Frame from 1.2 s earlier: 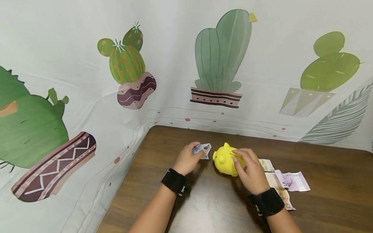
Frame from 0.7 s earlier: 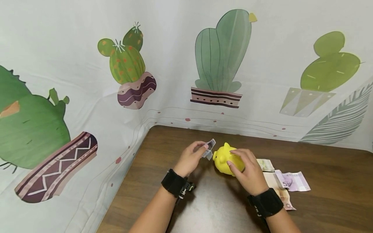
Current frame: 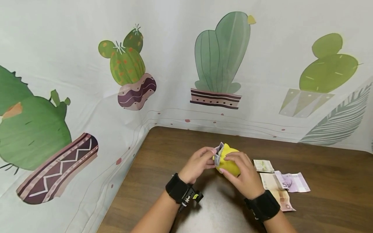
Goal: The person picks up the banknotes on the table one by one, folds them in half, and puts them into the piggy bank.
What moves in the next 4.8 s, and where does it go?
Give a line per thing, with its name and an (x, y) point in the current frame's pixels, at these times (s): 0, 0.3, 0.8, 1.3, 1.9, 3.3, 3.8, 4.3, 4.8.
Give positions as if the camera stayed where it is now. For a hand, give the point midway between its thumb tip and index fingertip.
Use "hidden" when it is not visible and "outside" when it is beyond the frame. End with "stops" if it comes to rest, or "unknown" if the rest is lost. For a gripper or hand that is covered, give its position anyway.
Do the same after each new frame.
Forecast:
blue 10-yuan banknote: (219, 153) (222, 156) (224, 156) (228, 160) (227, 163) (229, 165) (219, 164) (219, 160) (221, 161)
left hand: (214, 151) (216, 152) (216, 155) (214, 156) (213, 158) (220, 164) (217, 157) stops
right hand: (220, 165) (221, 165) (227, 161) (229, 159) (227, 159) (230, 158) (223, 161) (219, 164) (217, 166)

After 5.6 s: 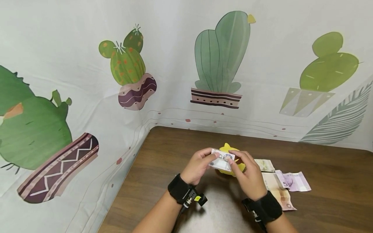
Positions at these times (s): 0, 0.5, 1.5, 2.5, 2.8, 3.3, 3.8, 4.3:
right hand: (227, 156) (229, 159) (228, 158) (224, 163) stops

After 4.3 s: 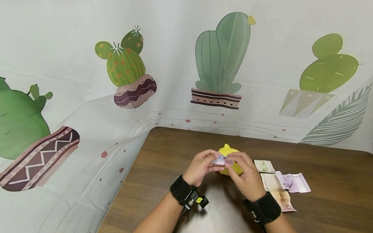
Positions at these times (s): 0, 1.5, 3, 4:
blue 10-yuan banknote: (221, 160) (223, 161) (226, 157) (232, 159)

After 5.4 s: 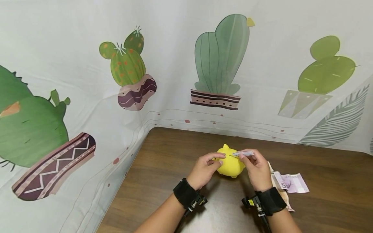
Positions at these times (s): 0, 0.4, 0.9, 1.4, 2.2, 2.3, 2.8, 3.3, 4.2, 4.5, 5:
blue 10-yuan banknote: (243, 154) (243, 154) (242, 154) (243, 155) (242, 154) (242, 154) (242, 154) (241, 155) (240, 156) (238, 156) (235, 154)

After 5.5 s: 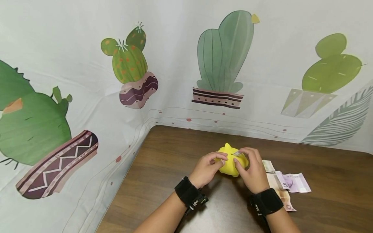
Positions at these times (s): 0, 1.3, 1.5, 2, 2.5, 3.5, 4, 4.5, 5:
right hand: (234, 156) (230, 158) (231, 158) (232, 158) (234, 159) (234, 159) (243, 155) (258, 167) (266, 183)

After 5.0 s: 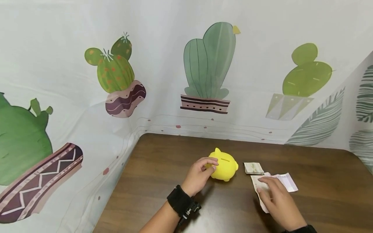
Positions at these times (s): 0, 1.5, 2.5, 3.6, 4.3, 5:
tan 20-yuan banknote: (262, 191) (267, 192) (268, 192) (261, 187) (256, 180) (246, 170)
right hand: (256, 185) (263, 209) (264, 207) (264, 190) (262, 175) (256, 164)

